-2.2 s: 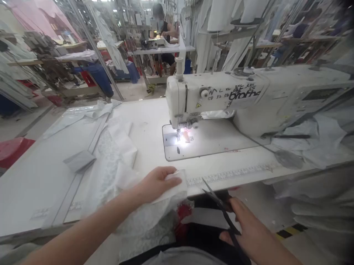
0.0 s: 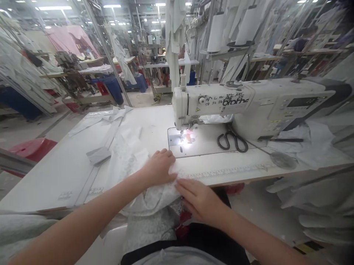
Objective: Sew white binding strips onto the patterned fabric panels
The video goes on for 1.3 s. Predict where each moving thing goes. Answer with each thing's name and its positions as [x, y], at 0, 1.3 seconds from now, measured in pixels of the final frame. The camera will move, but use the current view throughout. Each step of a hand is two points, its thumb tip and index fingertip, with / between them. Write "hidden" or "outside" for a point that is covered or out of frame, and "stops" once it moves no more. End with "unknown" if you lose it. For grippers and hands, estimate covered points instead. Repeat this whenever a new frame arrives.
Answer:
patterned fabric panel with white binding: [150, 199] [145, 190]
left hand: [176, 173]/[174, 168] [186, 187]/[185, 183]
right hand: [189, 196]/[177, 185] [188, 180]/[190, 184]

